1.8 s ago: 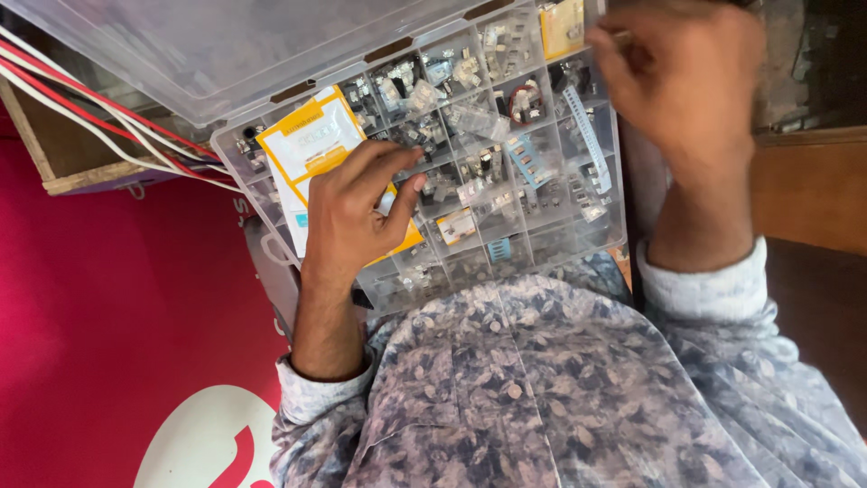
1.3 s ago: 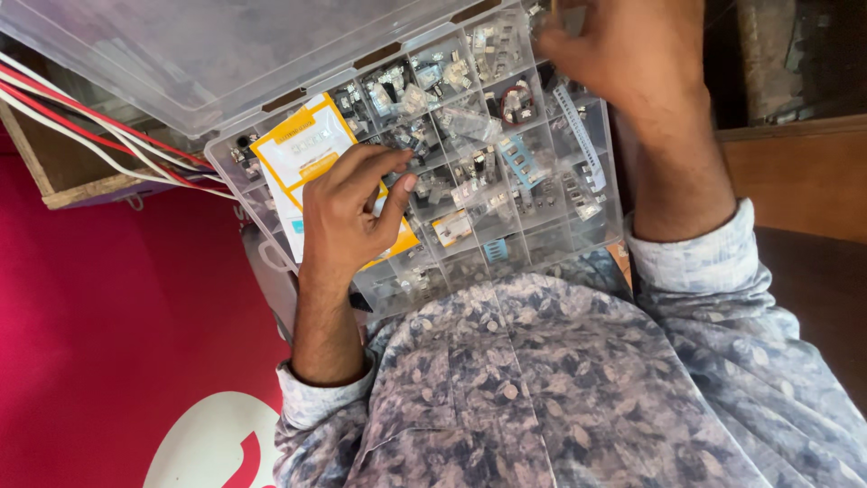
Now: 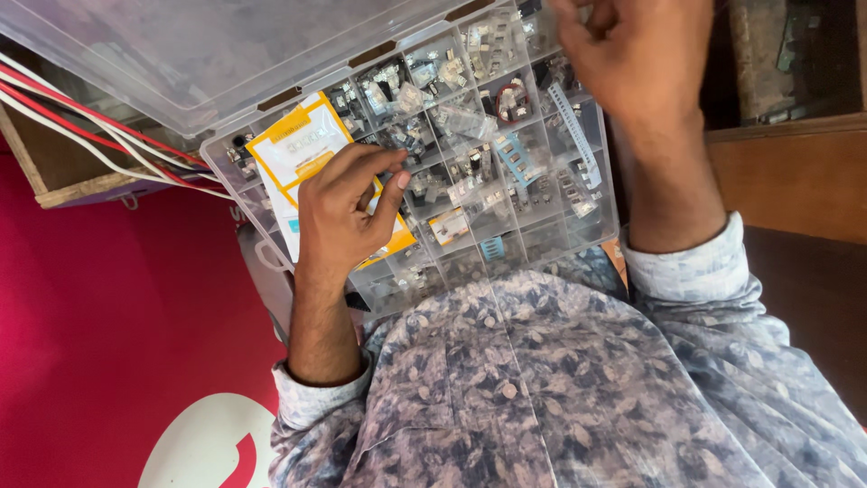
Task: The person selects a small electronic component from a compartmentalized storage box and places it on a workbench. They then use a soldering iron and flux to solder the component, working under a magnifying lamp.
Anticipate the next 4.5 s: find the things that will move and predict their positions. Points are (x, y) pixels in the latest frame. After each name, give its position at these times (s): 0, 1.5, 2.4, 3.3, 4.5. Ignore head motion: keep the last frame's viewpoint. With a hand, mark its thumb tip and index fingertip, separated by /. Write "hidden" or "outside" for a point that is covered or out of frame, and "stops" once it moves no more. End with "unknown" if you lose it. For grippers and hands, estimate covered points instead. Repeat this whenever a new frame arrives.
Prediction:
left hand: (405, 175)/(400, 157) (401, 174)/(396, 156) (402, 172)/(395, 152) (409, 191)/(406, 171) (389, 183)/(385, 175)
right hand: (568, 5)/(586, 16) (550, 33)/(552, 28) (571, 63)/(579, 51) (572, 47)/(575, 22) (493, 102)/(510, 95)

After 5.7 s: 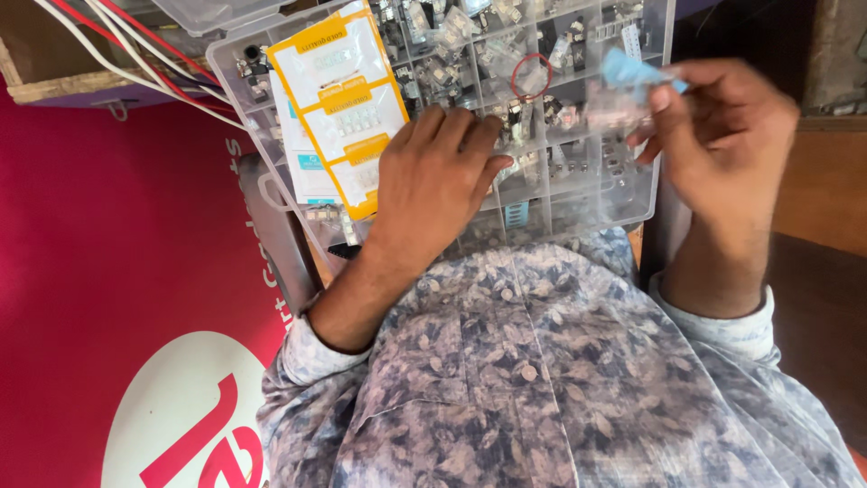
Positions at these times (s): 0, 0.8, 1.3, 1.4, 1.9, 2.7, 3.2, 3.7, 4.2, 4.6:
blue component strip packet: (634, 70) (659, 57) (661, 55) (659, 54) (654, 67) (584, 95) (601, 91) (626, 81) (593, 108) (597, 116)
clear strip of metal connectors: (616, 107) (628, 110) (628, 108) (628, 112) (624, 128) (554, 160) (533, 152) (516, 136) (519, 137) (539, 146)
small clear component packet: hidden hidden hidden hidden hidden (528, 186) (520, 174) (520, 169) (520, 174) (536, 184)
left hand: (507, 164)/(493, 130) (441, 142)/(445, 133) (447, 144)/(451, 133) (450, 146)/(455, 136) (488, 164)/(479, 144) (514, 175)/(505, 145) (485, 169)/(478, 144) (476, 158)/(464, 132) (483, 165)/(468, 141) (508, 169)/(498, 140)
right hand: (661, 91)/(661, 80) (684, 82)/(685, 74) (685, 86)/(686, 74) (685, 84)/(685, 74) (683, 97)/(681, 78) (630, 125)/(607, 124) (649, 120)/(621, 122) (671, 106)/(642, 110) (603, 102)/(611, 86) (598, 142)/(599, 124)

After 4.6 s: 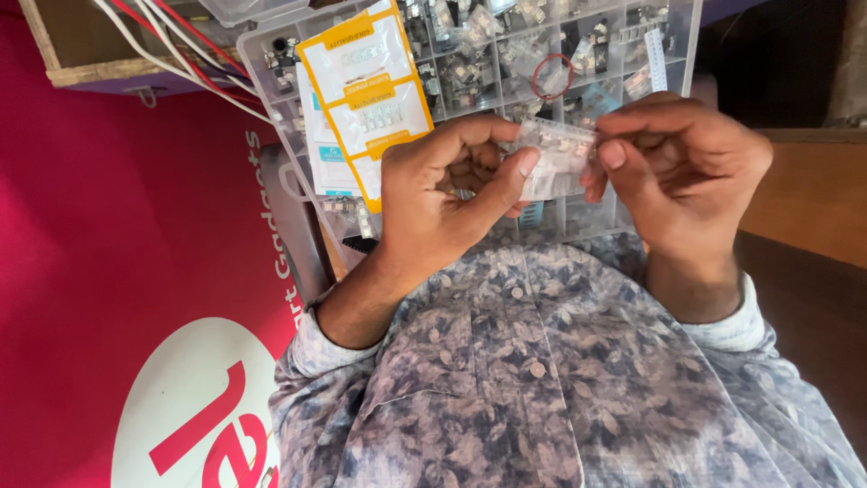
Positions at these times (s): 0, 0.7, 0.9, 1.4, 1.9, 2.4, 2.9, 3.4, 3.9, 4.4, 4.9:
clear strip of metal connectors: (557, 141) (694, 123) (698, 119) (582, 163) (550, 168) (539, 156) (437, 117) (467, 127) (496, 141) (451, 109) (452, 117)
small clear component packet: (553, 179) (542, 147) (537, 142) hidden hidden hidden (520, 140) stops
left hand: (526, 163)/(516, 134) (537, 147)/(530, 126) (551, 151)/(541, 123) (562, 201)/(559, 98) (531, 178)/(549, 104) (509, 149)/(532, 92) (425, 134)/(414, 60) (464, 140)/(455, 78) (499, 151)/(492, 78) (461, 128)/(438, 52) (460, 138)/(438, 69)
right hand: (617, 139)/(619, 121) (704, 158)/(710, 150) (706, 155)/(715, 151) (627, 185)/(640, 187) (613, 206)/(600, 196) (647, 178)/(612, 175) (710, 97)/(720, 88) (608, 164)/(622, 143) (513, 179)/(527, 148) (565, 118)/(564, 119) (618, 124)/(614, 137)

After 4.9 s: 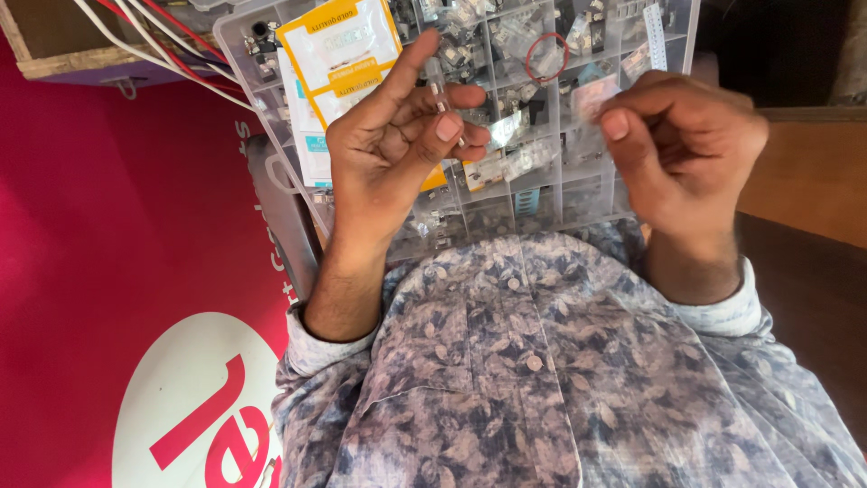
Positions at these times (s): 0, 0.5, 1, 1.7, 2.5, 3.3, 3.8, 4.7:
clear strip of metal connectors: (443, 100) (469, 109) (516, 146) (512, 147) (511, 154) (525, 149) (507, 111) hidden
left hand: (451, 123)/(427, 48) (480, 133)/(463, 52) (518, 174)/(528, 89) (514, 161)/(519, 81) (506, 154)/(511, 80) (520, 167)/(520, 92) (508, 121)/(510, 69) (572, 157)/(591, 155)
right hand: (618, 106)/(613, 120) (588, 120)/(599, 92) (533, 201)/(528, 176) (521, 196)/(528, 167) (530, 189)/(531, 162) (538, 154)/(552, 137) (551, 104)/(554, 92) (621, 39)/(513, 48)

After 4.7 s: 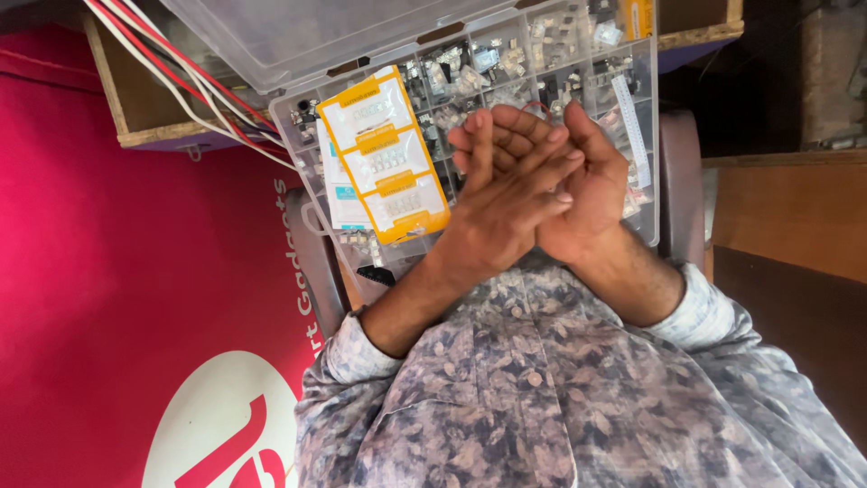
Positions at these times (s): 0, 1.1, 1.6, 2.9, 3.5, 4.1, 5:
clear compartment storage box: (474, 152) (474, 152) (455, 155) (485, 110) (518, 46) (528, 0) outside
left hand: (549, 196)/(563, 194) (444, 144)/(411, 106) (248, 45)/(135, 13) (343, 236)/(288, 203) (381, 182)/(339, 115) (361, 115)/(349, 66) (376, 53)/(382, 16)
right hand: (580, 104)/(493, 114) outside outside (678, 169)/(691, 74) (712, 63)/(715, 44) (694, 45)/outside outside

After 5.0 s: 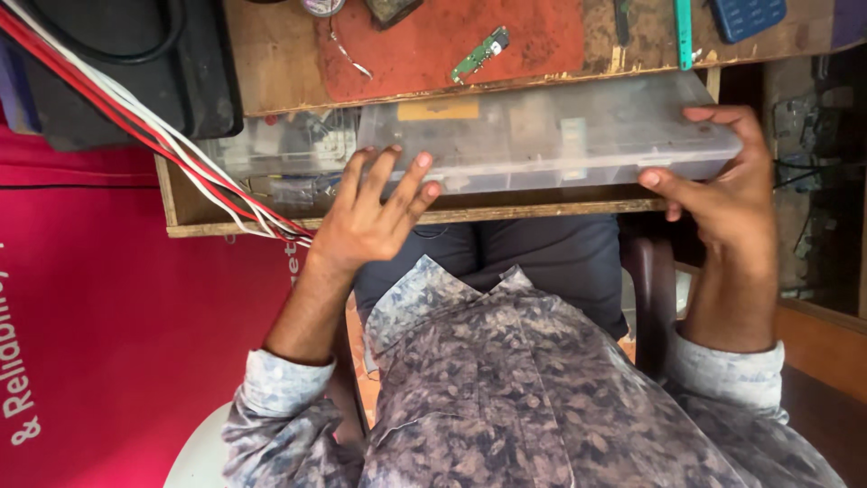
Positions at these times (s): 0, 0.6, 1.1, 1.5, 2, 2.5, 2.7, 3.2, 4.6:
clear compartment storage box: (542, 136) (508, 115) (538, 74) stops
purple flux paste syringe: hidden outside outside outside outside outside outside outside (635, 40)
small green circuit board: (480, 54) (480, 54) hidden hidden hidden hidden (502, 31) hidden (502, 37)
left hand: (420, 198)/(429, 176) (455, 114)/(447, 105) outside (519, 2)/outside (530, 10)/(526, 1) (516, 35)/(525, 5) (519, 43)/(529, 11) (547, 19)/outside (504, 47)/(530, 11)
right hand: (645, 170)/(690, 120) (618, 61)/(624, 52) (557, 14)/(547, 1) outside outside outside outside outside outside

